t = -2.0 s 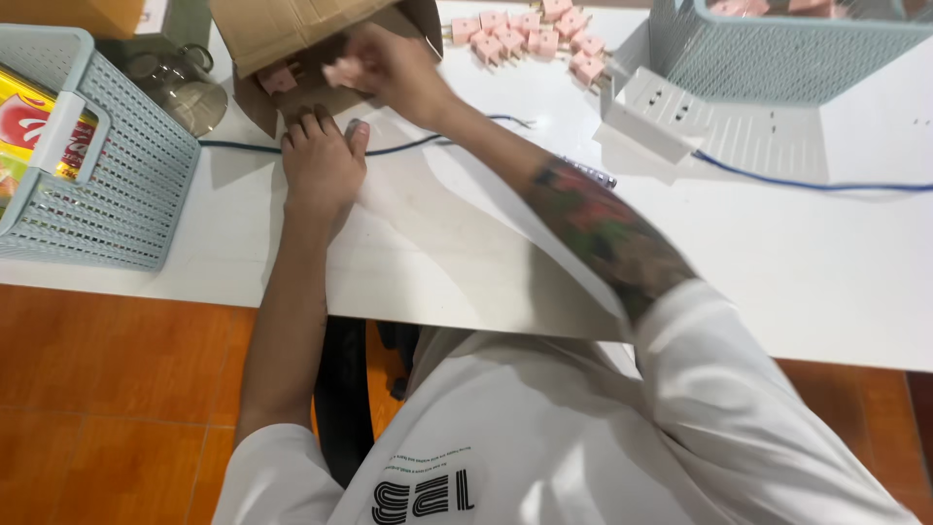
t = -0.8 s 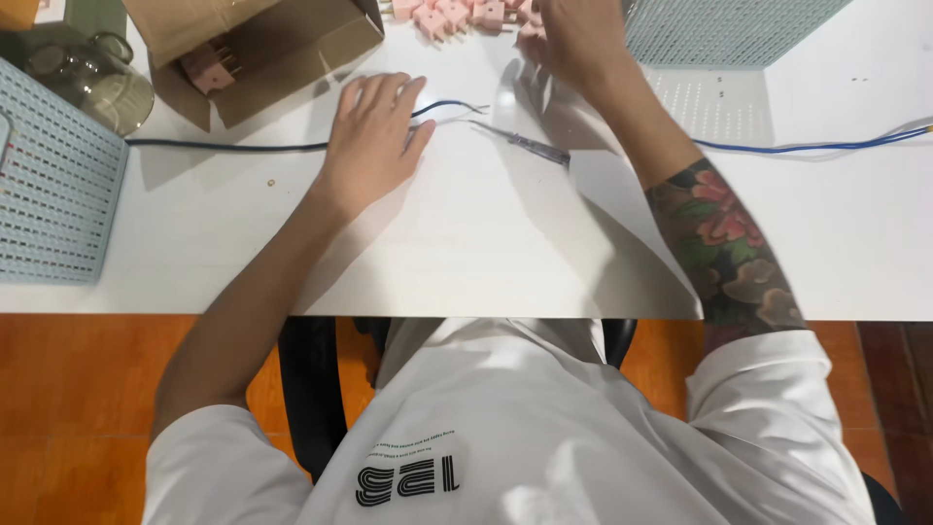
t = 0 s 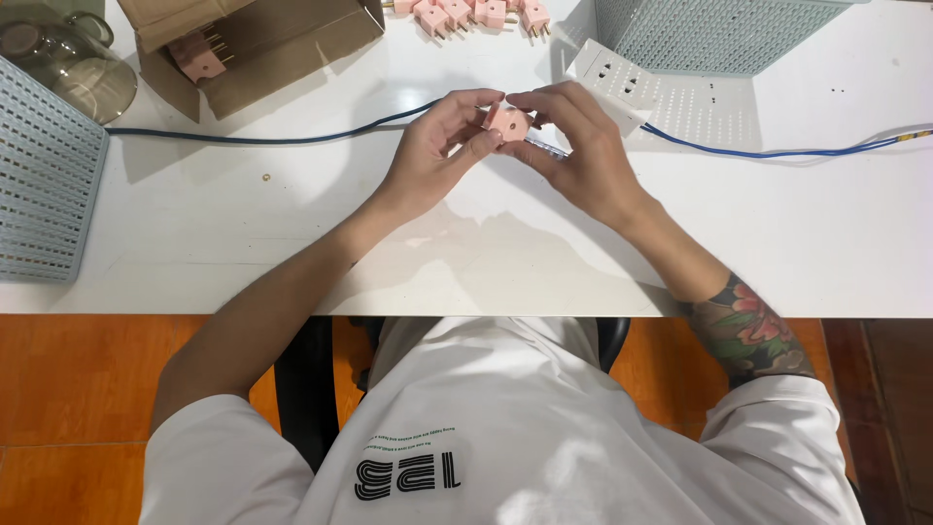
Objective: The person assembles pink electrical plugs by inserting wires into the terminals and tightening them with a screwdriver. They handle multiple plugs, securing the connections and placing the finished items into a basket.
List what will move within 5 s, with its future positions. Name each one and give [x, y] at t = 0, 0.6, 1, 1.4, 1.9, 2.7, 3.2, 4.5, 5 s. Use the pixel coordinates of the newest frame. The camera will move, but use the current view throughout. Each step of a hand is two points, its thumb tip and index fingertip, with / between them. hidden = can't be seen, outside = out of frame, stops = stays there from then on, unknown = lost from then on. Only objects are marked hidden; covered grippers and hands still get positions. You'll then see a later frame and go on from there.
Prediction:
pink plug body with brass pins: [507, 124] [497, 143] [496, 175] [501, 174] [500, 176] [505, 173] [513, 171] [505, 168] [499, 155]
clear-handled screwdriver: [542, 146] [542, 146] [560, 118] [595, 114] [550, 145] [529, 151] [537, 141] [549, 139] [629, 58]
left hand: [500, 137]/[503, 101] [497, 157]/[503, 122] [491, 191]/[508, 147] [498, 192]/[504, 151] [500, 189]/[501, 149] [506, 187]/[500, 140] [515, 188]/[515, 139] [504, 182]/[503, 141] [491, 142]/[497, 146]
right hand: [503, 147]/[513, 99] [522, 167]/[527, 124] [560, 130]/[564, 117] [594, 112]/[583, 64] [547, 148]/[530, 114] [524, 126]/[499, 110] [529, 122]/[508, 99] [517, 134]/[509, 95] [590, 94]/[556, 74]

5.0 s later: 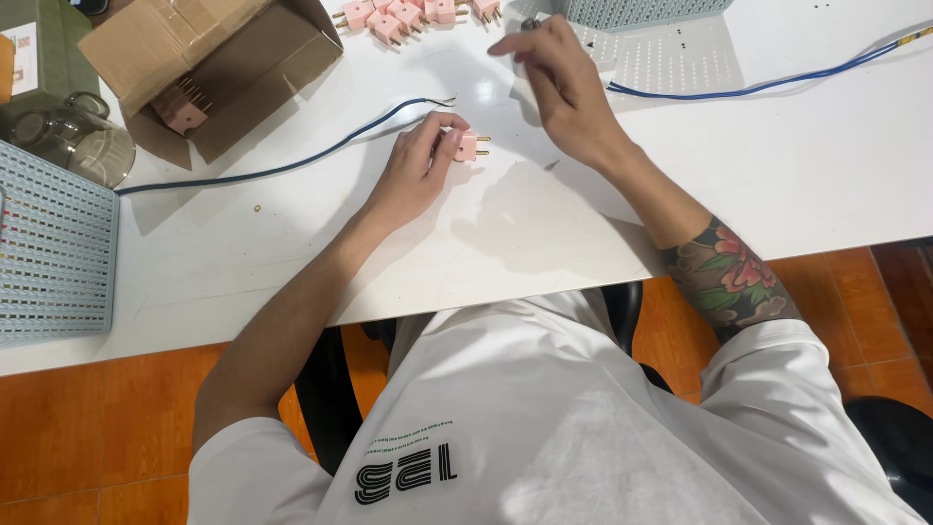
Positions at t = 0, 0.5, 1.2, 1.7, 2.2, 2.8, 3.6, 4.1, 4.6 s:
pink plug body with brass pins: [465, 146] [457, 154] [423, 97] [466, 145] [475, 170] [474, 175] [472, 161] [465, 164] [440, 148]
pink plug cover: hidden hidden hidden hidden hidden hidden [469, 179] [482, 171] [487, 153]
clear-handled screwdriver: [531, 26] [495, 112] [490, 106] [496, 95] [497, 126] [496, 130] [494, 121] [488, 125] [514, 104]
left hand: [452, 134]/[463, 137] [440, 122]/[465, 134] [409, 103]/[428, 81] [464, 160]/[463, 117] [472, 186]/[467, 159] [472, 188]/[464, 162] [477, 159]/[479, 141] [480, 176]/[473, 136] [456, 167]/[449, 135]
right hand: [535, 68]/[495, 56] [491, 155]/[481, 149] [482, 144]/[465, 131] [479, 164]/[474, 123] [488, 185]/[481, 153] [485, 186]/[478, 153] [479, 160]/[479, 159] [476, 146]/[493, 169] [498, 165]/[502, 140]

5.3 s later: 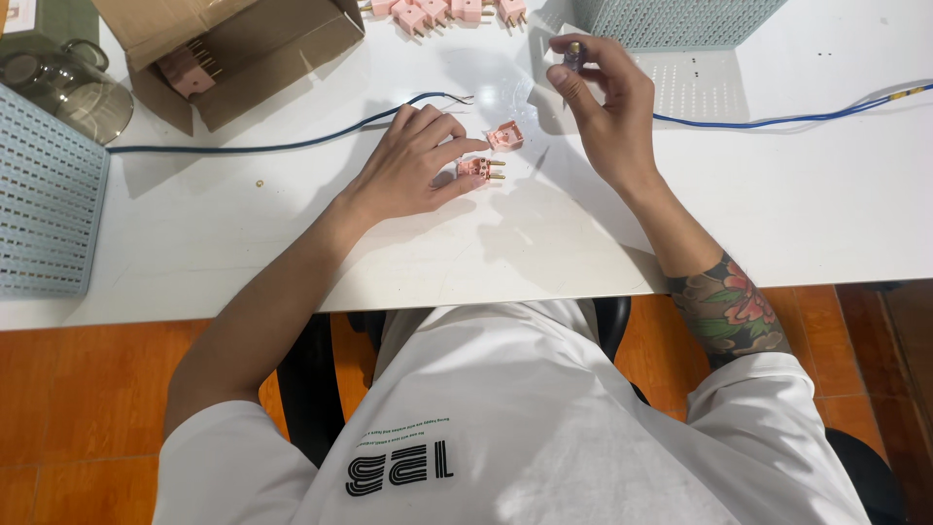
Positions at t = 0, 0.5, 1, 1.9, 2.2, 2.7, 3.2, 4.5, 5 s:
clear-handled screwdriver: [571, 67] [518, 113] [506, 129] [511, 128] [513, 130] [503, 141] [497, 143] stops
left hand: [483, 180]/[484, 150] [484, 180]/[481, 157] [490, 182]/[474, 164] stops
right hand: [554, 69]/[557, 55] [529, 111]/[527, 69] [517, 121]/[510, 81] [523, 124]/[508, 82] [525, 124]/[510, 81] [514, 130]/[497, 114] [503, 129]/[483, 105] [502, 131]/[486, 90] [496, 137]/[488, 94]

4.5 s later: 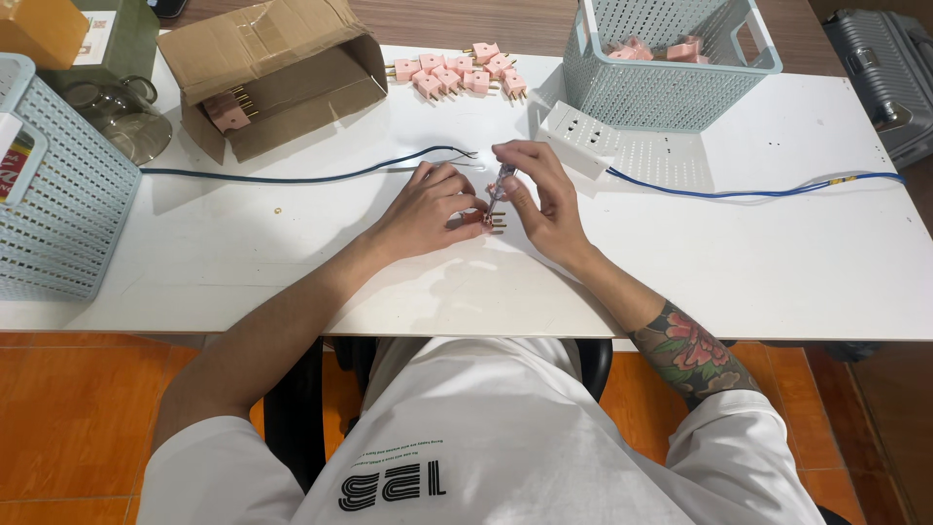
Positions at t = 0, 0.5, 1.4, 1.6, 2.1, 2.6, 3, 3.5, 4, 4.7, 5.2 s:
clear-handled screwdriver: [499, 188] [499, 185] [505, 181] [504, 182] [525, 168] [526, 159] [521, 167] [510, 174] [507, 175] [504, 178] [501, 187]
left hand: [486, 229]/[481, 212] [487, 226]/[479, 212] [488, 226]/[479, 210] [489, 228]/[477, 210] [474, 203]/[470, 185] [459, 196]/[464, 179] [466, 197]/[460, 200] [488, 233]/[478, 203] [488, 226]/[477, 209] [488, 227]/[474, 208] [481, 233]/[474, 209]
right hand: [506, 179]/[495, 144] [501, 184]/[496, 148] [511, 176]/[507, 136] [508, 179]/[508, 139] [535, 162]/[545, 121] [532, 159]/[538, 122] [530, 158]/[535, 124] [516, 166]/[521, 132] [506, 172]/[512, 138] [505, 171]/[513, 135] [503, 179]/[508, 140]

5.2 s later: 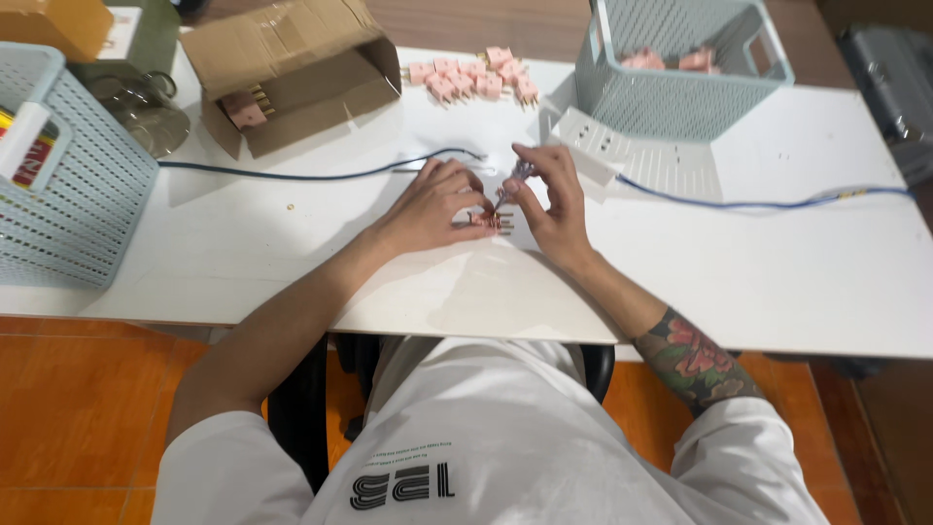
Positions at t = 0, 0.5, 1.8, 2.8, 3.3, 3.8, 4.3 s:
left hand: [490, 231]/[484, 206] [490, 232]/[483, 207] outside/[585, 519] [495, 239]/[488, 198] [495, 232]/[486, 206] stops

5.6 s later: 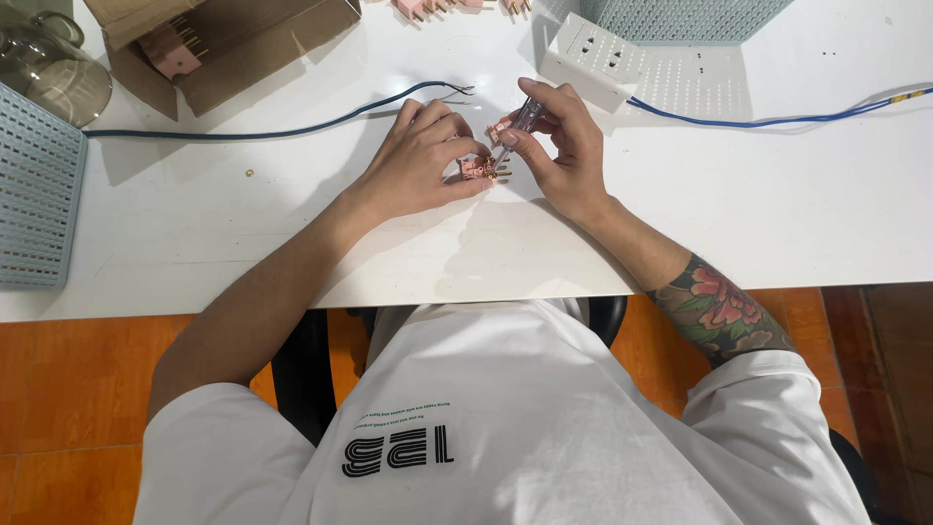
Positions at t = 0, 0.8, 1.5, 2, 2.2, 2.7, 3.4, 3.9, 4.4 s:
clear-handled screwdriver: [516, 130] [507, 143] [514, 144] [524, 133] [535, 117] [519, 132] [519, 125] [516, 134] [513, 135]
right hand: [507, 135]/[525, 87] [491, 152]/[502, 104] [507, 148]/[515, 101] [520, 133]/[540, 81] [529, 119]/[552, 71] [502, 136]/[521, 90] [503, 137]/[518, 84] [499, 141]/[512, 90] [518, 136]/[517, 83]

